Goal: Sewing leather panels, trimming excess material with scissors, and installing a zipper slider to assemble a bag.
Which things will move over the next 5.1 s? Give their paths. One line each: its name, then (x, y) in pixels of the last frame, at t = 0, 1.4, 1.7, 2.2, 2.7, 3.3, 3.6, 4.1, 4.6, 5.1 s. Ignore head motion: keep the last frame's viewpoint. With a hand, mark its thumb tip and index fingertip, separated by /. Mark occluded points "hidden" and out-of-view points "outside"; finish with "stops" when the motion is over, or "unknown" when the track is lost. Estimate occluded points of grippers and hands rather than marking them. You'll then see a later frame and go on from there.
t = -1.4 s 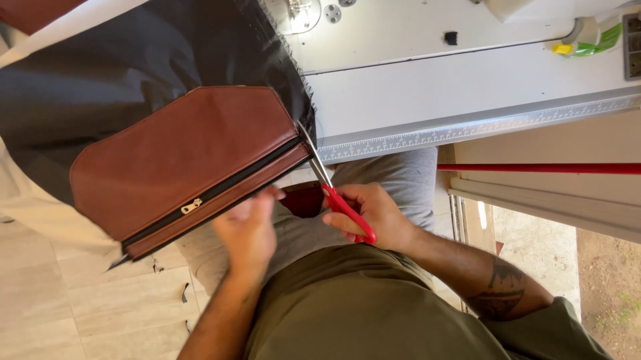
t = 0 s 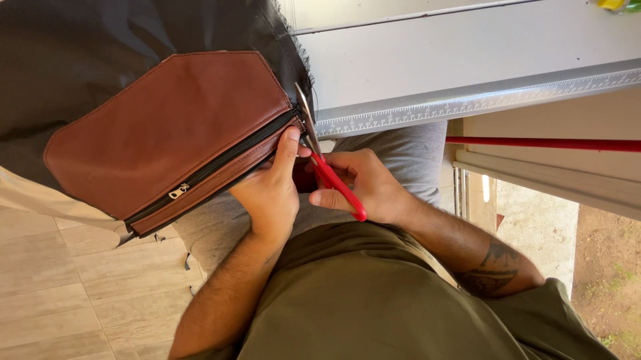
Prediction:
red-handled scissors: (319, 160) (316, 157) (317, 158) (319, 166) (319, 167) (323, 167) (323, 167) (326, 160) (327, 164) (332, 154)
brown leather panel with zipper: (175, 135) (171, 133) (172, 129) (179, 132) (182, 131) (186, 131) (184, 133) (186, 134) (186, 136) (192, 138)
large black lining fabric piece: (140, 30) (128, 51) (120, 52) (131, 51) (131, 49) (141, 54) (142, 56) (145, 59) (282, 60) (295, 66)
left hand: (292, 134)/(264, 117) (299, 145)/(287, 141) (300, 145)/(289, 141) (291, 135)/(258, 117) (297, 135)/(276, 127) (305, 138)/(296, 142) (305, 138)/(300, 147) (305, 143)/(299, 147) (306, 145)/(301, 151) (305, 151)/(299, 151)
right hand: (314, 197)/(316, 180) (308, 193)/(315, 181) (308, 189)/(316, 182) (304, 196)/(310, 180) (303, 192)/(309, 180) (304, 192)/(309, 179) (302, 194)/(312, 185) (305, 192)/(313, 181) (310, 193)/(321, 194) (314, 184)/(325, 183)

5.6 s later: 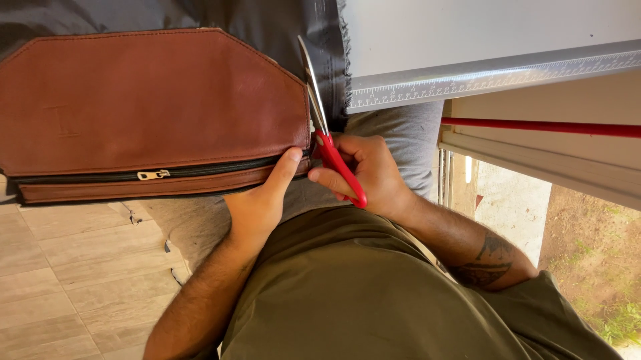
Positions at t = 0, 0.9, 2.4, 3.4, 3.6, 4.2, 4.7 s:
red-handled scissors: (327, 140) (372, 174) (339, 150) (333, 145) (324, 137) (323, 142) (329, 146)
brown leather panel with zipper: (155, 112) (67, 92) (105, 111) (134, 115) (148, 116) (164, 116) (180, 116)
large black lining fabric piece: (275, 25) (252, 46) (274, 51) (291, 53) (299, 50) (309, 51) (316, 59)
left hand: (289, 152)/(265, 126) (190, 164)/(168, 135) (207, 181)/(184, 147) (230, 193)/(212, 159) (240, 198)/(223, 164) (250, 206)/(238, 172) (246, 203)/(234, 164)
right hand: (311, 176)/(324, 173) (368, 208)/(371, 192) (340, 182)/(341, 165) (338, 177)/(339, 166) (332, 174)/(335, 163) (330, 178)/(332, 168) (330, 180)/(333, 169)

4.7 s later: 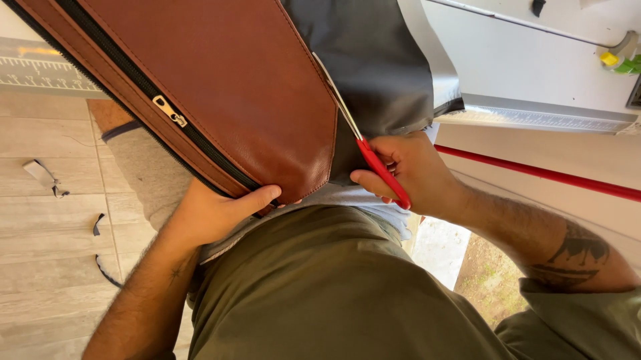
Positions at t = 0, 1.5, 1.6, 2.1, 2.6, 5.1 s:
red-handled scissors: (364, 146) (362, 127) (362, 127) (364, 114) (362, 90) hidden
brown leather panel with zipper: (215, 82) (260, 103) (260, 102) (266, 100) (250, 97) (70, 87)
large black lining fabric piece: (376, 60) (394, 60) (394, 60) (399, 62) (389, 36) hidden
left hand: (270, 190)/(259, 146) (287, 215)/(286, 173) (287, 215)/(286, 172) (288, 216)/(288, 177) (268, 227)/(267, 184) (28, 141)/(32, 130)
right hand: (360, 179)/(361, 169) (350, 163)/(354, 156) (348, 162)/(354, 156) (348, 150)/(356, 146) (342, 126)/(352, 129) unknown

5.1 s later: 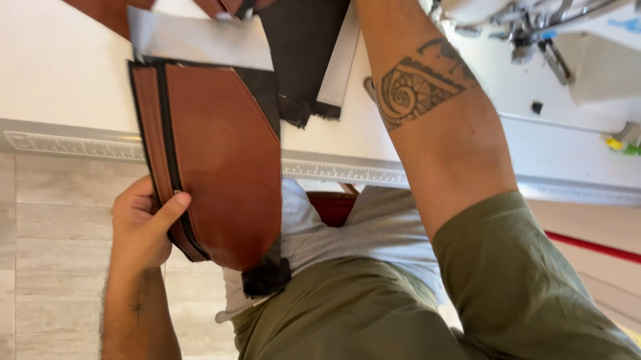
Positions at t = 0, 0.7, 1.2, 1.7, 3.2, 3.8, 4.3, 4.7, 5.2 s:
red-handled scissors: hidden (378, 207) (369, 233) (366, 230) (375, 230) (388, 230) (391, 236) (390, 232) (384, 239)
brown leather panel with zipper: (212, 160) (231, 190) (266, 215) (266, 210) (306, 223) (312, 242) (316, 245) (332, 259) (337, 263)
left hand: (184, 194)/(184, 186) (197, 203)/(191, 177) (237, 237)/(229, 216) (240, 234)/(230, 211) (274, 212)/(271, 205) (289, 234)/(275, 230) (290, 236)/(271, 236) (317, 246)/(309, 242) (347, 207)/(322, 224)

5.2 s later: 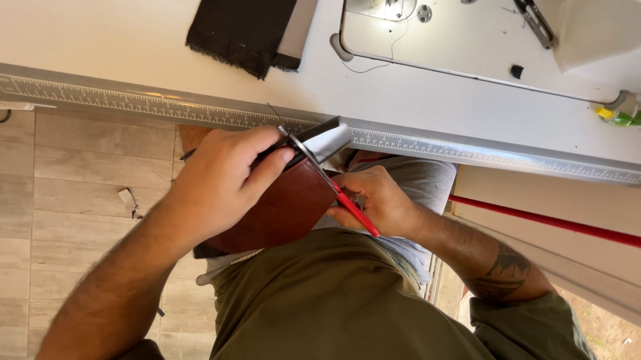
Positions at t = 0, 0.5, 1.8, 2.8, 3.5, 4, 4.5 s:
red-handled scissors: (340, 195) (333, 186) (332, 184) (321, 186) (344, 177) (332, 195) (331, 189)
brown leather panel with zipper: (280, 208) (277, 214) (285, 217) (278, 225) (261, 222) stops
left hand: (289, 151)/(266, 169) (295, 152)/(274, 170) (311, 164)/(281, 177) (300, 168)/(277, 185) (275, 163)/(238, 187) (278, 163)/(272, 178) (275, 163)/(251, 184)
right hand: (327, 211)/(326, 196) (324, 209)/(342, 205) (320, 202)/(331, 196) (319, 206)/(315, 194) (333, 207)/(331, 183) (325, 221)/(322, 197) (324, 222)/(322, 190)

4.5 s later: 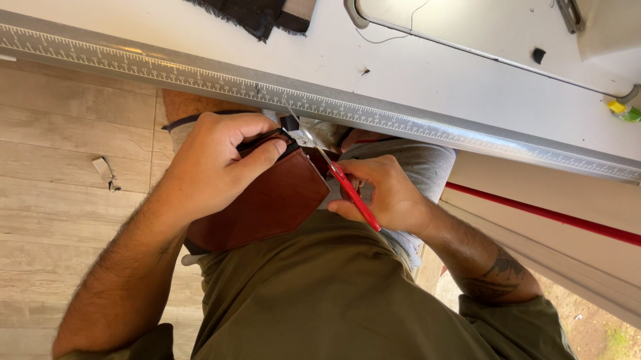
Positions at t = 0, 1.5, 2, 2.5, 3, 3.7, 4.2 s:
red-handled scissors: (338, 173) (341, 188) (346, 181) (413, 137) (483, 149) (419, 179) (292, 154)
brown leather panel with zipper: (265, 202) (263, 188) (262, 191) (283, 188) (315, 163) (342, 68) (342, 68)
left hand: (281, 141)/(253, 164) (288, 143)/(260, 129) (290, 145)/(258, 133) (260, 194)/(236, 161) (187, 161)/(200, 137) (232, 20)/outside (226, 50)/(227, 68)
right hand: (328, 208)/(327, 173) (332, 216)/(337, 198) (334, 211)/(337, 189) (367, 166)/(381, 137) (436, 166)/(453, 142) (395, 212)/(393, 198) (290, 186)/(294, 191)

